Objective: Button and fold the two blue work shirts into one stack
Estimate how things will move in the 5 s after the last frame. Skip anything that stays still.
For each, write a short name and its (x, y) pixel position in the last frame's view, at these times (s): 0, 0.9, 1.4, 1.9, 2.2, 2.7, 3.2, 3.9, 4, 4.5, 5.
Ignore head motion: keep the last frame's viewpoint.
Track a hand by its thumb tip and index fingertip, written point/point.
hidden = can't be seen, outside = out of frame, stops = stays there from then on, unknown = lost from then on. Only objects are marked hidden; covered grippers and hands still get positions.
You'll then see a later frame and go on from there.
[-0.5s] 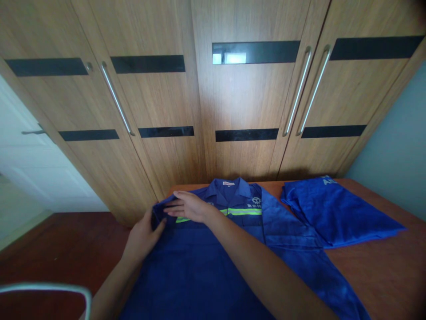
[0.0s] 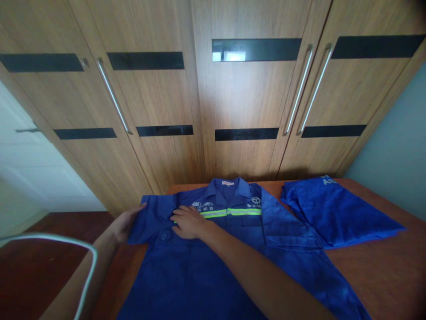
blue work shirt with reflective stripe: (223, 260) (225, 260) (225, 260) (226, 260) (223, 259) (224, 260) (229, 256) stops
left hand: (149, 208)/(152, 208) (182, 241)/(187, 230) (175, 236)/(181, 228) (168, 226)/(167, 233) (170, 226)/(168, 231) (163, 232)/(159, 229) (184, 254)/(191, 229) (197, 193)/(193, 188) (195, 190)/(192, 191) (198, 195)/(195, 194) (173, 207)/(171, 205)
right hand: (173, 229)/(169, 224) (188, 215)/(184, 208) (184, 215)/(179, 207) (190, 212)/(187, 199) (187, 200)/(183, 195) (192, 204)/(189, 196) (244, 206)/(239, 193) (261, 197)/(259, 187) (260, 193)/(258, 186) (259, 196)/(254, 193) (287, 210)/(277, 207)

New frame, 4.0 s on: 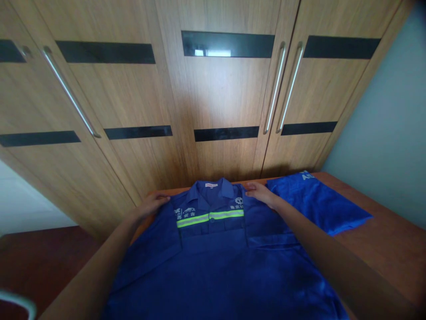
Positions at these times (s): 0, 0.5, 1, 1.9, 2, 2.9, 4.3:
blue work shirt with reflective stripe: (215, 261) (215, 258) (212, 264) (213, 279) (214, 279) (215, 279) (213, 282)
left hand: (174, 197)/(173, 198) (177, 203)/(175, 201) (145, 221)/(142, 218) (124, 302)/(139, 295) (127, 304)/(144, 291) outside (214, 311)/(224, 275)
right hand: (244, 194)/(242, 187) (243, 197)/(238, 194) (268, 211)/(258, 209) (293, 271)/(269, 258) (296, 277)/(267, 261) (296, 318)/(256, 298) (316, 258)/(304, 252)

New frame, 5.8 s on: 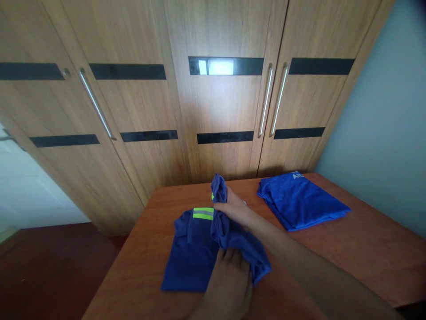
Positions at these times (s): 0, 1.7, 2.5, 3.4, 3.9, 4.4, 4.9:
blue work shirt with reflective stripe: (216, 244) (206, 247) (206, 249) (209, 250) (219, 261) (218, 263) (233, 254)
right hand: (217, 206)/(215, 192) (219, 246)/(214, 228) (221, 266)/(215, 244) (218, 238)/(219, 216) (244, 232)/(245, 213) (249, 229)/(246, 231) (267, 234)/(269, 212)

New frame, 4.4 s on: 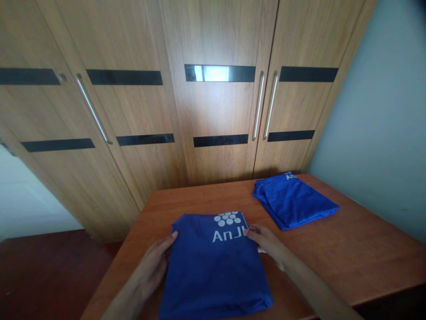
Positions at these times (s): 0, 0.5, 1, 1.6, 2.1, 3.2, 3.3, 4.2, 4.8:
blue work shirt with reflective stripe: (214, 263) (228, 253) (293, 187) (293, 199) (291, 196) stops
left hand: (180, 233)/(188, 234) (201, 234)/(195, 218) (271, 190)/(264, 179) (281, 209)/(274, 197) (270, 202)/(264, 189) (216, 214)/(221, 211) (217, 216)/(221, 213) (216, 219)/(223, 213) (216, 221)/(223, 214)
right hand: (244, 229)/(242, 231) (261, 233)/(264, 212) (310, 173)/(308, 161) (299, 192)/(302, 183) (275, 199)/(279, 188) (213, 212)/(209, 206) (214, 214)/(209, 208) (216, 216)/(209, 213) (217, 216)/(210, 213)

